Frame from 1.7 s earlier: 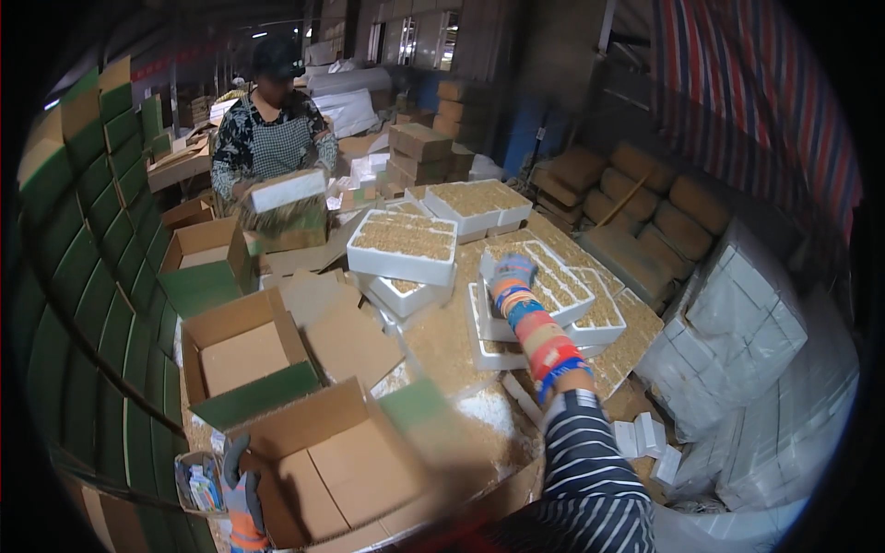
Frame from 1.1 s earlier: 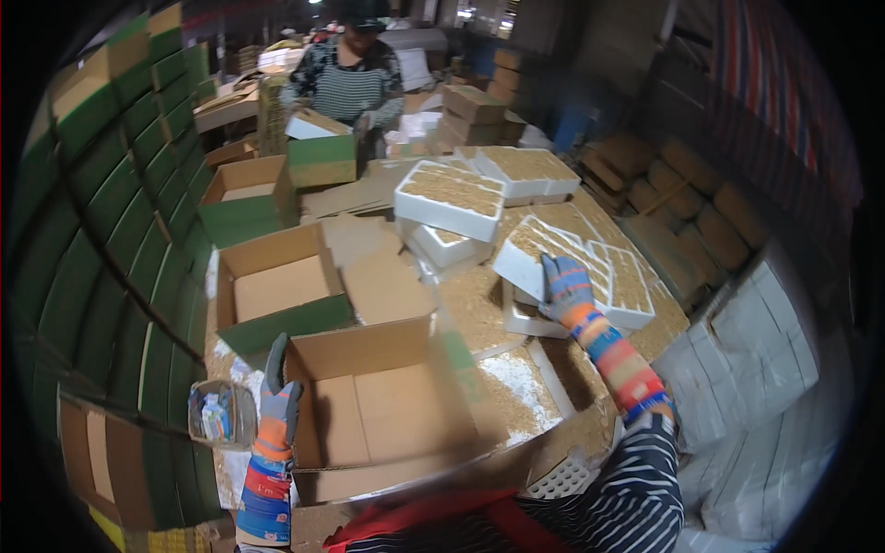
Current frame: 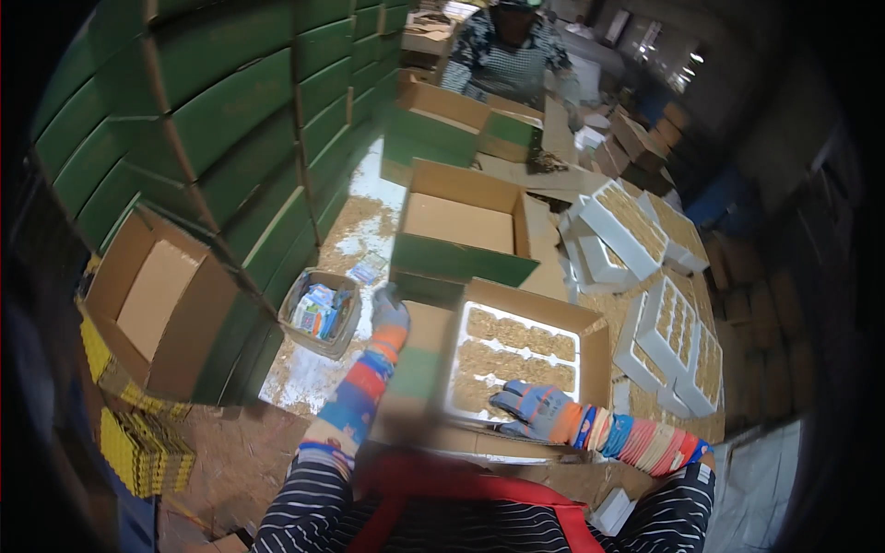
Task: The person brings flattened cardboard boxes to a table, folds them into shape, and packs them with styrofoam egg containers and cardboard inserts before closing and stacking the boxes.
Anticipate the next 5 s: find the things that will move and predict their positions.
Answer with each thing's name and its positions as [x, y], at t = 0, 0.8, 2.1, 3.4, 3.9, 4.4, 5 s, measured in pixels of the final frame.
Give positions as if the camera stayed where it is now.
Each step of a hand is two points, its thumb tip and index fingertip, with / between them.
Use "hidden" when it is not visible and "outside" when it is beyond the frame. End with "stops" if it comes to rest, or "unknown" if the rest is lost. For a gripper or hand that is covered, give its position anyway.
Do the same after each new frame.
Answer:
green cardboard box: [523, 366] [523, 366] [520, 365] [439, 184] stops
green cardboard box: [415, 366] [415, 366] [415, 366] [415, 366] [534, 384] [543, 330] [487, 350]
styrofoam egg container: [514, 366] [463, 400] hidden hidden hidden hidden hidden
cardboard insert sheet: [549, 263] [509, 278] [445, 181] stops
left hand: [389, 299]/[380, 282] [347, 310]/[343, 303] [412, 321]/[414, 301] [426, 346]/[421, 305] [435, 443]/[467, 405] [418, 269]/[441, 237] [388, 323]/[373, 257]
right hand: [504, 425]/[491, 401] [505, 283]/[537, 254] [610, 361]/[599, 339] [519, 219]/[520, 212] [519, 436]/[517, 414] [532, 386]/[544, 359] [526, 351]/[534, 315]

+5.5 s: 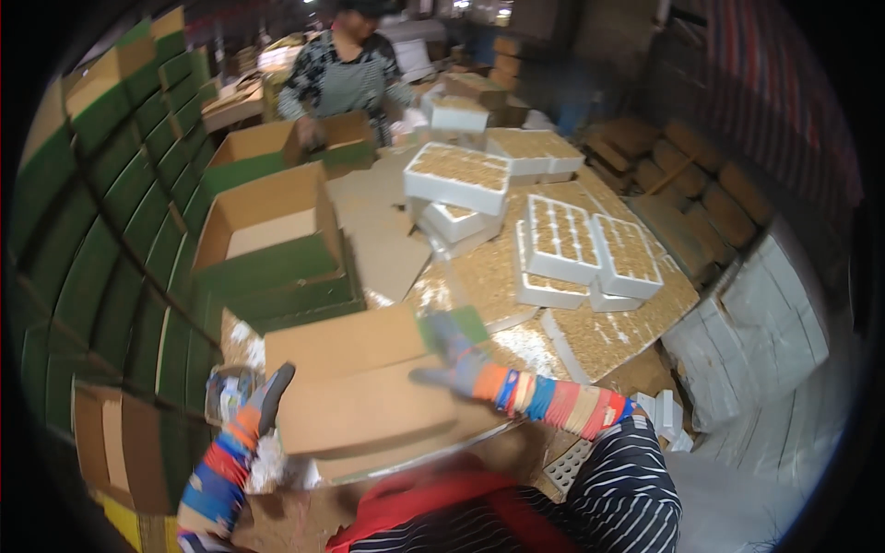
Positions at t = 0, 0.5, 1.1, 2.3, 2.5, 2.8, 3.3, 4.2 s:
green cardboard box: [359, 384] [377, 375] [388, 378] [378, 370] [388, 359] [400, 360] stops
styrofoam egg container: [561, 238] [561, 238] [566, 240] [395, 354] [398, 359] [395, 366] [404, 362] [404, 362]
cardboard insert sheet: [380, 235] [380, 235] [380, 235] [380, 235] [380, 235] [380, 235] [391, 248] [429, 206]
left hand: [291, 395]/[282, 369] [300, 419]/[290, 400] [284, 393]/[269, 356] [323, 333]/[320, 319] [325, 342]/[323, 328] [246, 373]/[237, 369] [231, 389]/[222, 383] [377, 360]/[378, 328]
right hand: [416, 379]/[415, 331] [470, 401]/[460, 343] [533, 249]/[536, 237] [457, 395]/[417, 360] [446, 399]/[417, 386] [427, 359]/[413, 343] [414, 272]/[424, 237] [478, 224]/[482, 217]

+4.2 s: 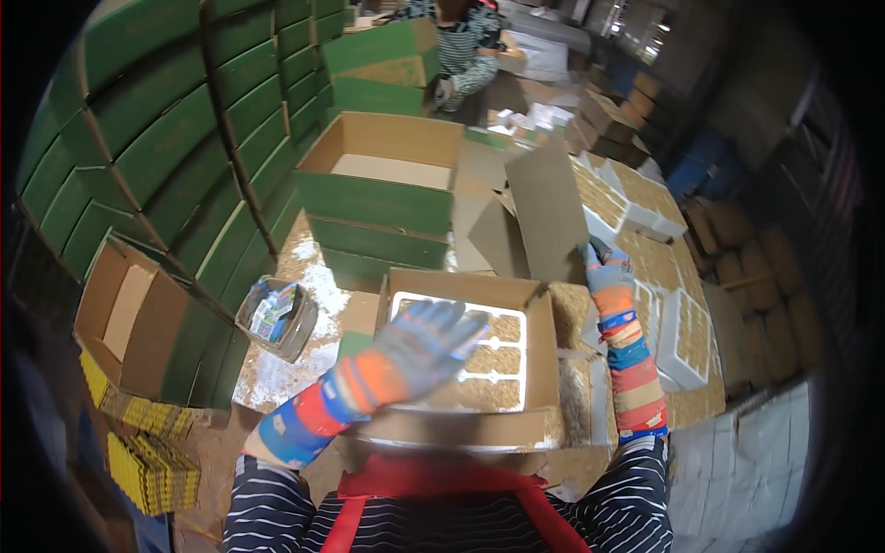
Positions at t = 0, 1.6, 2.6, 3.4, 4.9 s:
green cardboard box: [459, 359] [546, 277] [390, 140] stops
green cardboard box: [357, 339] [357, 339] [421, 366] [442, 330] [409, 363]
cardboard insert sheet: [548, 214] [568, 292] [399, 134] stops
left hand: [439, 345]/[454, 314] [385, 258]/[431, 252] [385, 437]/[402, 391] [374, 281]/[380, 254] [350, 317]/[333, 287]
right hand: [582, 250]/[586, 245] [611, 329]/[593, 315] [453, 435]/[455, 381] [476, 374]/[490, 333] [454, 379]/[468, 340]

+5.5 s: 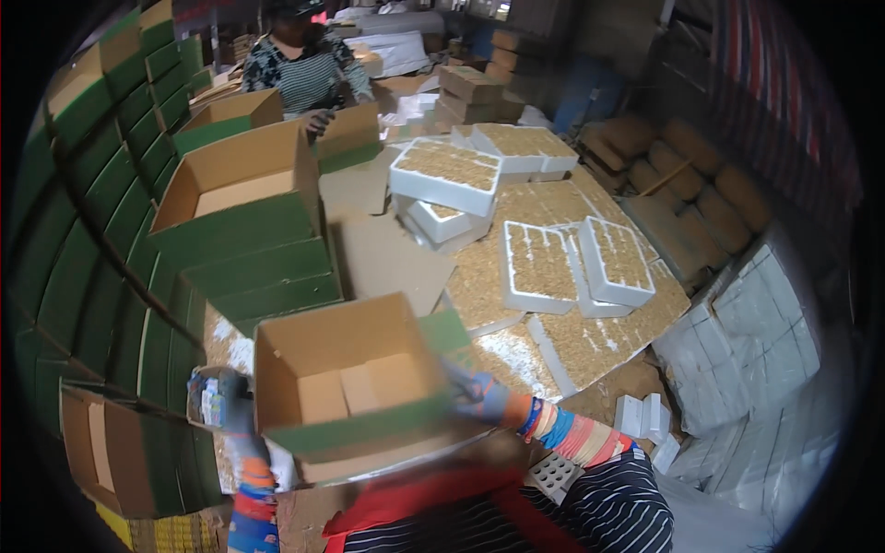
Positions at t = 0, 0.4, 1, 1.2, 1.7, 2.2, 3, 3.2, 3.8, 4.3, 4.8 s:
green cardboard box: [353, 376] [366, 389] [376, 376] [377, 378] [362, 409] [366, 398] [383, 360] [383, 360] [391, 364] [393, 359] [412, 296]
styrofoam egg container: [539, 265] [539, 265] [535, 299] [539, 293] [390, 328] [386, 344] [384, 369] [384, 369] hidden hidden hidden
cardboard insert sheet: [391, 260] [391, 260] [391, 260] [391, 260] [391, 260] [391, 260] [391, 260] [379, 261] [390, 360] [400, 371] [433, 312]
small printed card: hidden hidden hidden [266, 373] [266, 373] [266, 373] [273, 379] [305, 350] hidden hidden hidden
left hand: [256, 412]/[245, 385] [271, 420]/[266, 385] [292, 388]/[297, 353] [299, 391]/[301, 357] [309, 354]/[306, 329] [313, 357]/[317, 337] [267, 387]/[269, 386] [299, 364]/[290, 339] [316, 376]/[316, 358] [335, 388]/[323, 364] [345, 336]/[327, 292]
right hand: [445, 413]/[435, 361] [532, 304]/[529, 315] [556, 322]/[534, 320] [583, 313]/[560, 305] [486, 322]/[454, 322] [451, 310]/[438, 322] [449, 273]/[459, 252] [420, 291]/[434, 260] [447, 389]/[432, 382] [478, 348]/[460, 329] [488, 327]/[480, 319]

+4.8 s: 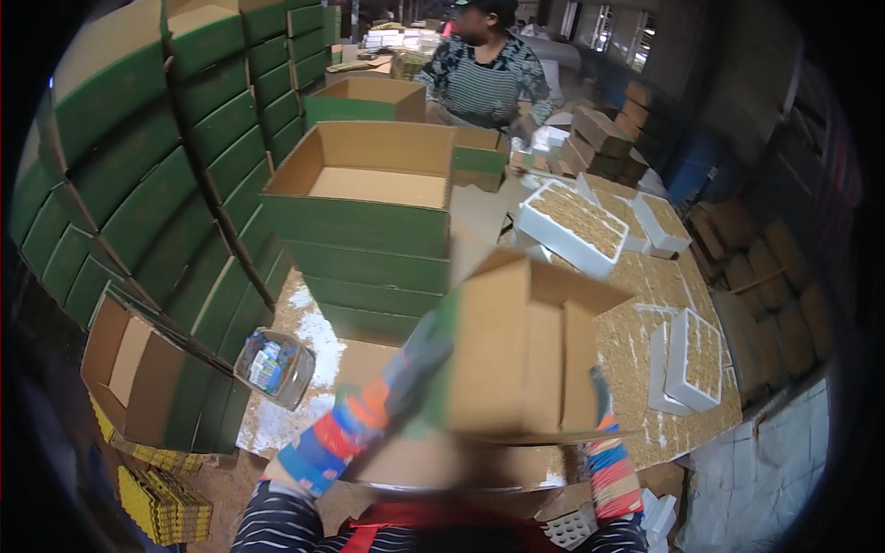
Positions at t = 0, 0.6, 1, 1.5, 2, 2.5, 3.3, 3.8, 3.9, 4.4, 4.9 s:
green cardboard box: [526, 346] [380, 135] stops
green cardboard box: [436, 456] [436, 456] [422, 412] [429, 443] [436, 436] [446, 424] [457, 400] [431, 403] [436, 409] [456, 414] [470, 416]
styrofoam egg container: [696, 358] [696, 358] [696, 358] [696, 358] [696, 358] [696, 358] [696, 358] [687, 365] [688, 359] [598, 313] [485, 407]
left hand: [448, 363]/[440, 311] [318, 221]/[304, 202] [411, 467]/[423, 433] [374, 437]/[405, 417] [364, 380]/[386, 328] [392, 409]/[357, 328] [351, 407]/[344, 380] [353, 370]/[347, 338] [360, 374]/[354, 340] [392, 360]/[385, 330] [400, 348]/[406, 337]
right hand: [572, 391]/[566, 379] [498, 178]/[506, 176] [474, 424]/[491, 380] [474, 437]/[485, 414] [510, 486]/[514, 461] [483, 410]/[494, 366] [511, 453]/[538, 408] [708, 388]/[716, 388] [708, 379]/[711, 377] [657, 340]/[649, 318] [510, 387]/[509, 365]

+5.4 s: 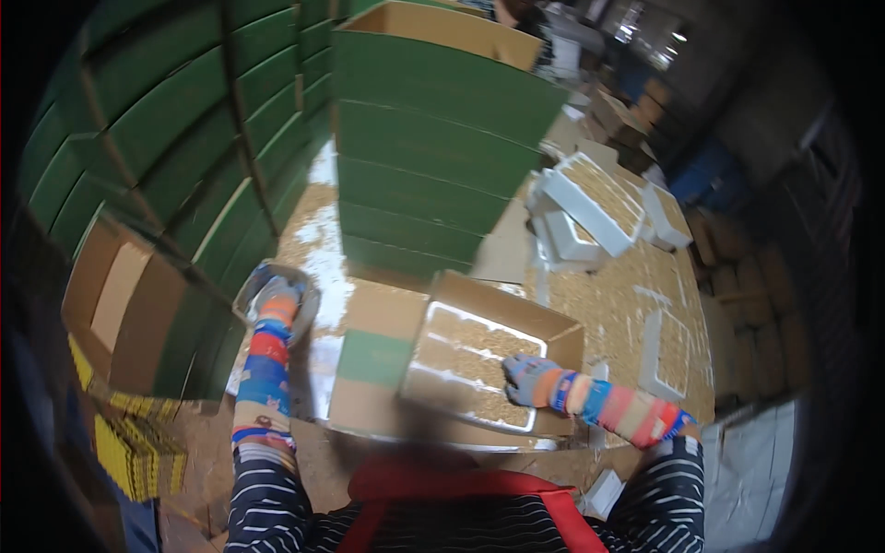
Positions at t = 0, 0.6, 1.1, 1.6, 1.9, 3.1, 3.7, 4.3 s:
green cardboard box: [491, 357] [491, 357] [491, 357] [491, 357] [478, 366] [468, 16] stops
green cardboard box: [376, 362] [376, 362] [376, 362] [376, 362] [376, 362] [376, 362] [427, 399] [456, 373]
cardboard insert sheet: [505, 246] [501, 234] [543, 254] [470, 350] [481, 378] hidden hidden hidden
left hand: [290, 286]/[279, 285] [251, 283]/[243, 290] [251, 268]/[248, 261] [374, 311]/[374, 290] [428, 355]/[414, 317] [388, 108]/[339, 76] [408, 429]/[425, 401] [385, 312]/[389, 243]
right hand: [505, 383]/[509, 369] [490, 268]/[520, 252] [568, 274]/[566, 265] [501, 405]/[484, 391] [515, 398]/[524, 344] [580, 109]/[558, 105] [477, 423]/[464, 400] [544, 389]/[544, 366]

